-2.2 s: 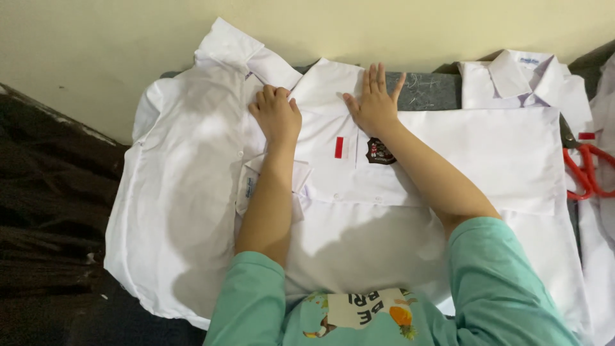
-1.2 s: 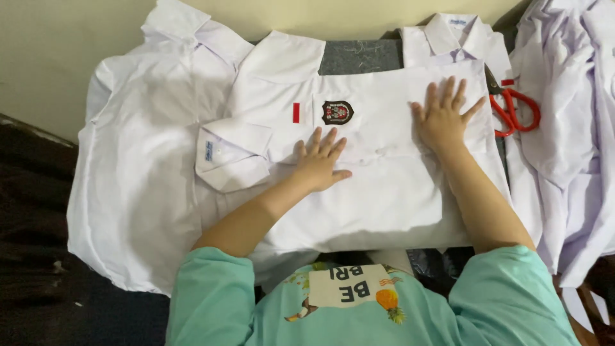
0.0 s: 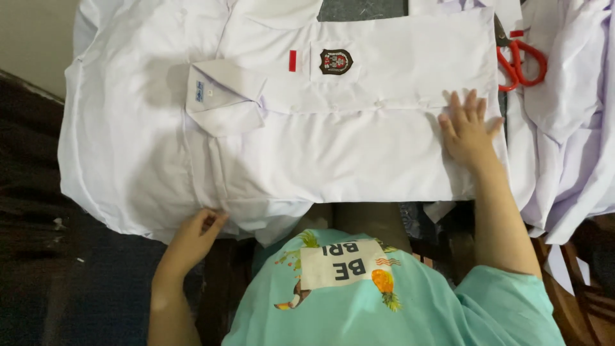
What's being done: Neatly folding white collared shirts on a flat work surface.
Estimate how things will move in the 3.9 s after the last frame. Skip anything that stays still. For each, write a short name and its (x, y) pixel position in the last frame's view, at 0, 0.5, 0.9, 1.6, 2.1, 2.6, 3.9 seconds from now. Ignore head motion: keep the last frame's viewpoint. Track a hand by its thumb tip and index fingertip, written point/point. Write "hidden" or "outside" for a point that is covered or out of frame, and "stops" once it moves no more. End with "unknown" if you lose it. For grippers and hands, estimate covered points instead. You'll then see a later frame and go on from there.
left hand: (226, 215)/(223, 223) (242, 210)/(233, 230) (241, 209)/(230, 221) (228, 232)/(223, 240) (202, 99)/(192, 114) (193, 91)/(191, 115) (247, 95)/(235, 107)
right hand: (443, 116)/(454, 92) (490, 178)/(515, 177) (492, 173)/(501, 201) (504, 187)/(509, 205) (390, 152)/(392, 147) (261, 112)/(266, 124) (260, 124)/(264, 122)

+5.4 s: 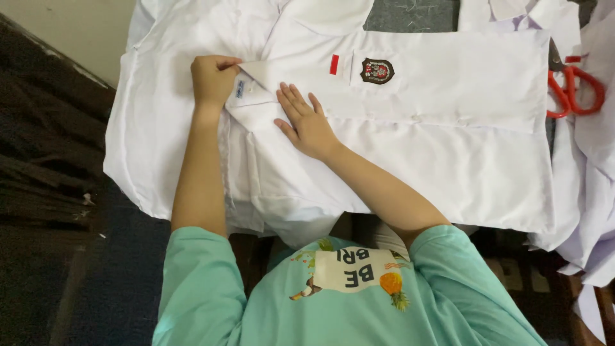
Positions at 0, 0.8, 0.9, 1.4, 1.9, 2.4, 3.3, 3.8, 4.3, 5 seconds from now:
left hand: (236, 68)/(242, 60) (246, 61)/(247, 58) (245, 61)/(246, 58) (244, 67)/(254, 60) (253, 78)/(256, 91) (249, 81)/(254, 88) (258, 112)/(257, 106) (283, 107)/(266, 109) (276, 100)/(274, 108) (283, 101)/(260, 105)
right hand: (279, 121)/(278, 92) (263, 80)/(268, 86) (262, 81)/(269, 89) (271, 90)/(271, 88) (273, 90)/(278, 90) (279, 90)/(280, 91) (283, 109)/(277, 99) (291, 107)/(282, 96) (289, 104)/(283, 95) (297, 98)/(287, 99)

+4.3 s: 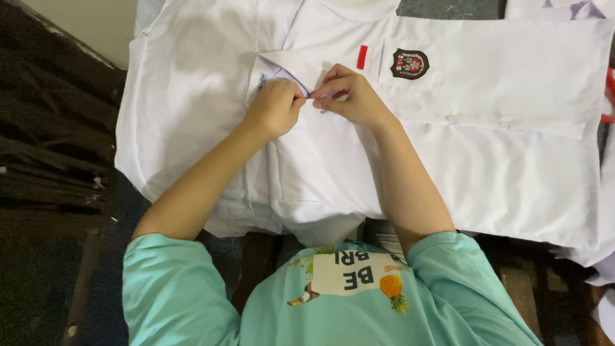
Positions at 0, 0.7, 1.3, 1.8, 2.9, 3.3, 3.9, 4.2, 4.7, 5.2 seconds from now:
left hand: (299, 98)/(297, 106) (307, 100)/(283, 106) (295, 101)/(271, 108) (282, 104)/(282, 108) (293, 104)/(281, 102) (274, 105)/(263, 99) (259, 82)/(258, 70) (297, 94)/(306, 71) (306, 101)/(298, 67) (307, 102)/(295, 52)
right hand: (315, 105)/(309, 95) (325, 99)/(314, 100) (304, 102)/(301, 104) (311, 100)/(306, 103) (307, 100)/(299, 98) (309, 103)/(314, 94) (318, 105)/(316, 103) stops

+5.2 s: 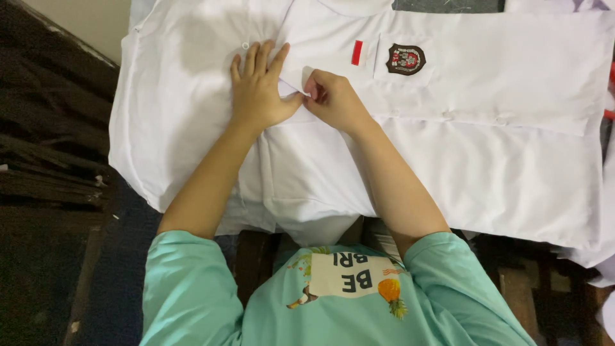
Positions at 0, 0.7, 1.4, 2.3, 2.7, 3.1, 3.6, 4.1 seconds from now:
left hand: (300, 97)/(286, 46) (285, 89)/(289, 47) (257, 45)/(249, 67) (291, 72)/(286, 83) (289, 73)/(285, 87) (298, 87)/(281, 98) (305, 85)/(301, 88) (294, 78)/(296, 79)
right hand: (311, 100)/(312, 96) (312, 106)/(304, 105) (307, 99)/(317, 100) (299, 83)/(306, 88) (303, 90)/(312, 94) (316, 83)/(317, 76) (318, 68)/(325, 68) (310, 83)/(314, 65)

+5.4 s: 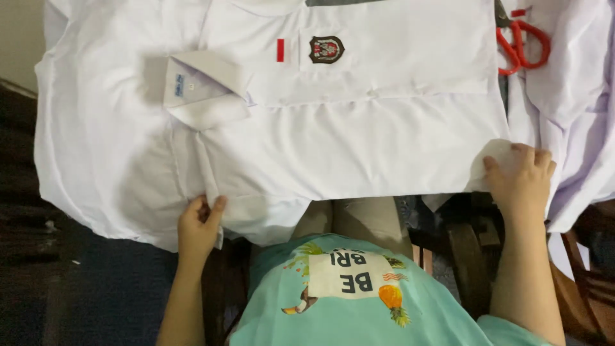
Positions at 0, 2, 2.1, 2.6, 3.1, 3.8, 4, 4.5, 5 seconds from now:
white collared shirt with pocket badge: (336, 104) (351, 22) (348, 39) (337, 48) (341, 37) (339, 63) (345, 67) (345, 82) (344, 91)
left hand: (223, 200)/(221, 205) outside outside (212, 109)/(188, 100) (201, 46)/(189, 52) (244, 166)/(250, 162) (241, 179)/(247, 176) (228, 150)/(220, 159) (220, 157)/(204, 159)
right hand: (489, 162)/(517, 146) outside outside (482, 94)/(493, 96) (506, 71)/(501, 75) (495, 120)/(506, 122) (515, 126)/(523, 126) (501, 132)/(514, 137) (500, 136)/(520, 135)

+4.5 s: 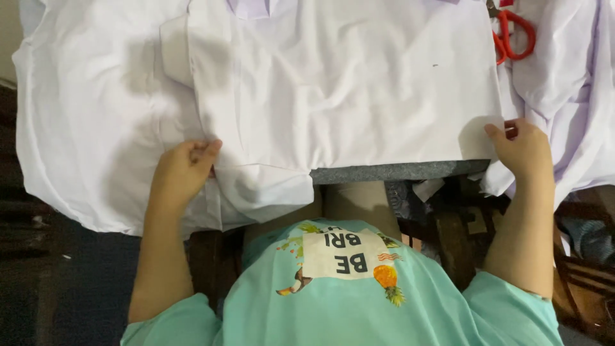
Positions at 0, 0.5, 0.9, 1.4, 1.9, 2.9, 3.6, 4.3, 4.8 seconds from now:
white collared shirt with pocket badge: (336, 77) (336, 86) (335, 79) (332, 83) (334, 74) (350, 80) (340, 78) (345, 78) (332, 89)
left hand: (219, 146)/(211, 156) (210, 154)/(194, 155) (237, 72)/(224, 62) (260, 31)/(262, 11) outside outside outside outside outside
right hand: (491, 127)/(504, 132) (490, 131)/(510, 130) (434, 54)/(435, 50) (427, 10)/outside (419, 6)/outside outside outside outside outside

